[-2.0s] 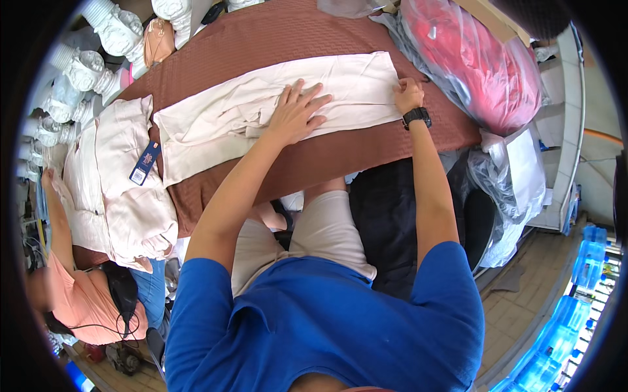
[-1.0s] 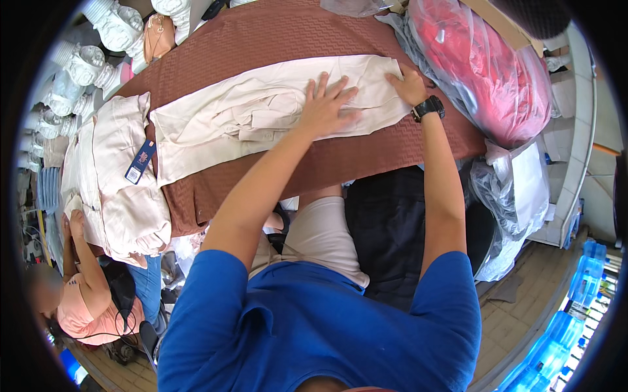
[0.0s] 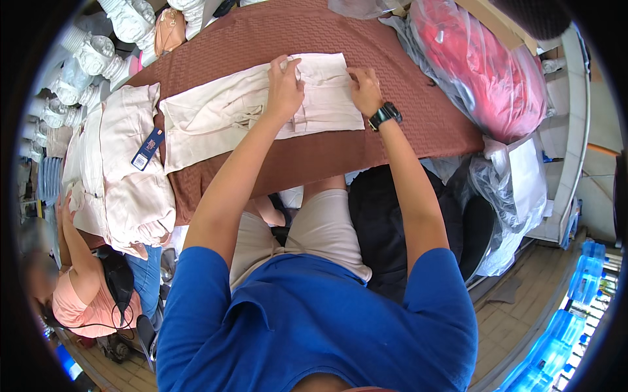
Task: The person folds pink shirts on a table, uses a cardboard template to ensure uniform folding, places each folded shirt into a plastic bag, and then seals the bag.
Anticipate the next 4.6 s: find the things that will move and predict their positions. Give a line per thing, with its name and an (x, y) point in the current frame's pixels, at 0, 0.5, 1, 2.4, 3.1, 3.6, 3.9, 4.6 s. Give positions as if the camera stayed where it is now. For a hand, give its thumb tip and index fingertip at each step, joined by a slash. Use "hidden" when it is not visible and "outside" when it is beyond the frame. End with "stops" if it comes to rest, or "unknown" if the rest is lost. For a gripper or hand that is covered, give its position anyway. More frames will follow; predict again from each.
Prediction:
pale pink shirt: (263, 108) (260, 108) (251, 108) (257, 106) (243, 108) (207, 122) (206, 120) (198, 122)
left hand: (304, 80)/(301, 59) (308, 85)/(306, 70) (297, 81)/(287, 61) (312, 110)/(312, 100) (355, 97)/(341, 92) (176, 155)/(173, 153) (175, 157)/(169, 157) (174, 140)/(165, 141)
right hand: (349, 80)/(348, 70) (337, 74)/(336, 61) (308, 73)/(305, 56) (341, 75)/(365, 69) (316, 41)/(315, 42) (159, 102)/(169, 91) (182, 94)/(171, 86) (182, 79)/(180, 80)

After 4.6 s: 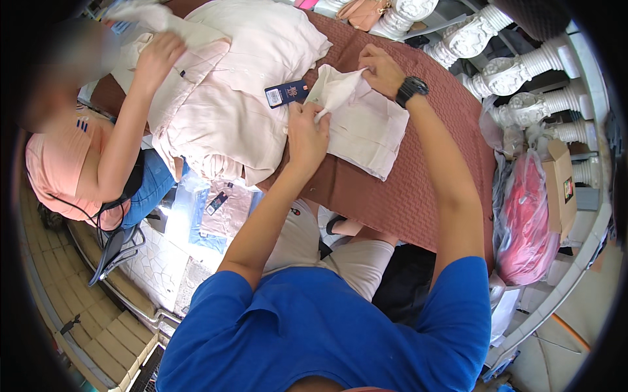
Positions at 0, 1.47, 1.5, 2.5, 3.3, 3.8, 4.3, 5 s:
pale pink shirt: (355, 120) (425, 103) (434, 103) (397, 150) (402, 152) (399, 154) (398, 151) (394, 146)
left hand: (326, 113)/(317, 104) (386, 58)/(382, 52) (403, 51)/(402, 46) (348, 166)/(348, 159) (380, 179)/(383, 170) (362, 177)/(362, 173) (350, 148)/(345, 147) (363, 137)/(357, 125)
right hand: (367, 70)/(363, 68) (461, 74)/(461, 66) (478, 82)/(479, 74) (408, 189)/(419, 185) (426, 169)/(426, 153) (425, 126)/(428, 111) (421, 186)/(424, 184) (419, 168)/(420, 167)

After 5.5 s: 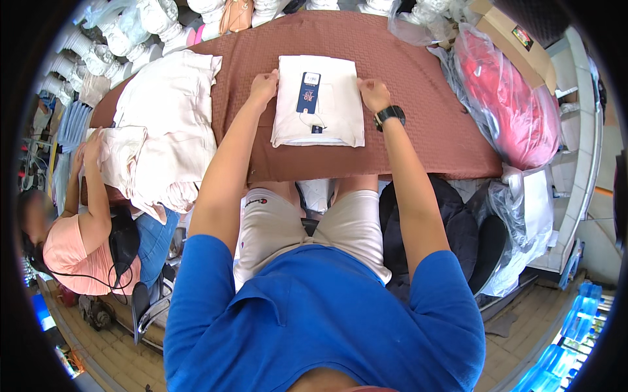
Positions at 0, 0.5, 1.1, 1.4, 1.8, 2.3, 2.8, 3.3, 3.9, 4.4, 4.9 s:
left hand: (277, 70)/(275, 77) (289, 59)/(286, 63) (321, 79)/(321, 62) (311, 70)/(308, 54) (277, 131)/(276, 133) (278, 111)/(272, 96) (308, 96)/(302, 76) (279, 124)/(266, 119) (290, 121)/(290, 122) (314, 151)/(317, 108) (317, 119)/(327, 100)
right hand: (358, 79)/(367, 83) (353, 70)/(359, 73) (323, 82)/(324, 65) (337, 74)/(340, 59) (359, 132)/(364, 135) (361, 109)/(369, 96) unknown

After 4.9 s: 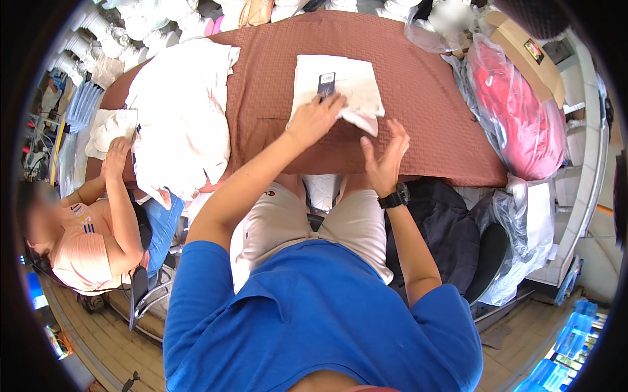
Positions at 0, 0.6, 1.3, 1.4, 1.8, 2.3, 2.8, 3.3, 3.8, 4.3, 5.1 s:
pale pink shirt: (337, 93) (320, 107) (321, 119) (321, 116) (366, 119) (362, 120) (364, 120) (363, 112) (363, 106) (370, 114) (377, 122)
gray cardboard folding template: hidden hidden hidden hidden (284, 107) (273, 105) (313, 100) stops
left hand: (331, 115)/(342, 98) (278, 97)/(270, 100) (316, 85)/(316, 79) (324, 71)/(329, 64) (289, 97)/(279, 88) (277, 88)/(265, 80) (335, 102)/(329, 94) outside (322, 9)/outside (349, 106)/(347, 97) (355, 190)/(362, 183)
right hand: (368, 139)/(389, 121) (353, 107)/(378, 95) (314, 107)/(336, 73) (342, 89)/(359, 65) (465, 133)/(485, 142) (452, 137)/(463, 135) (381, 130)/(390, 113) (402, 104)/(405, 97) (423, 58)/(434, 46) (456, 136)/(458, 130) (466, 157)/(466, 151)

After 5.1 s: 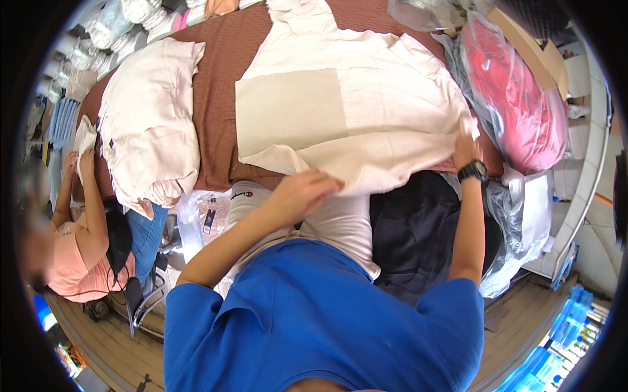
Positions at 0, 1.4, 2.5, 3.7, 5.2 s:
left hand: (331, 194)/(338, 187) (244, 141)/(243, 118) (250, 142)/(243, 119) (248, 141)/(244, 119) (264, 125)/(258, 103)
right hand: (459, 145)/(459, 139) (333, 131)/(337, 106) (334, 129)/(341, 104) (336, 126)/(343, 107) (340, 124)/(344, 108)

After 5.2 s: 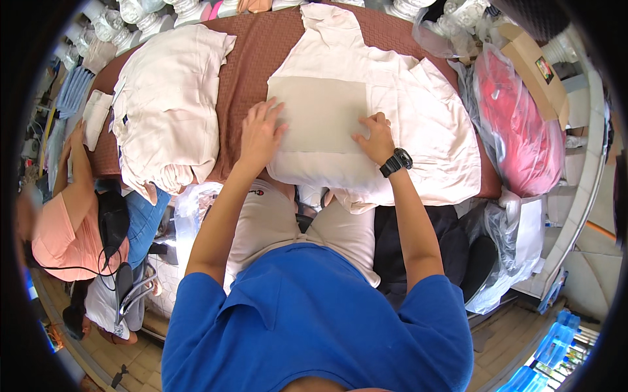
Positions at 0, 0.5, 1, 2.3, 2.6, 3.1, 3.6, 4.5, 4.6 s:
pale pink shirt: (378, 122) (378, 122) (374, 124) (368, 141) (363, 142) (359, 143) (353, 144) (363, 141) (365, 141)
gray cardboard folding template: (318, 115) (292, 133) stops
left hand: (285, 126)/(283, 104) (323, 129)/(321, 109) (326, 132)/(324, 110) (266, 155)/(256, 156) (266, 155)/(259, 156) (265, 153)/(261, 155) (277, 154)/(262, 145) stops
right hand: (356, 135)/(362, 120) (355, 114)/(363, 105) (338, 36)/(357, 32) (324, 81)/(318, 75) (286, 82)/(286, 75) (291, 83)/(294, 77) (295, 111)/(302, 95) (300, 80)/(303, 75) (301, 80)/(304, 76)

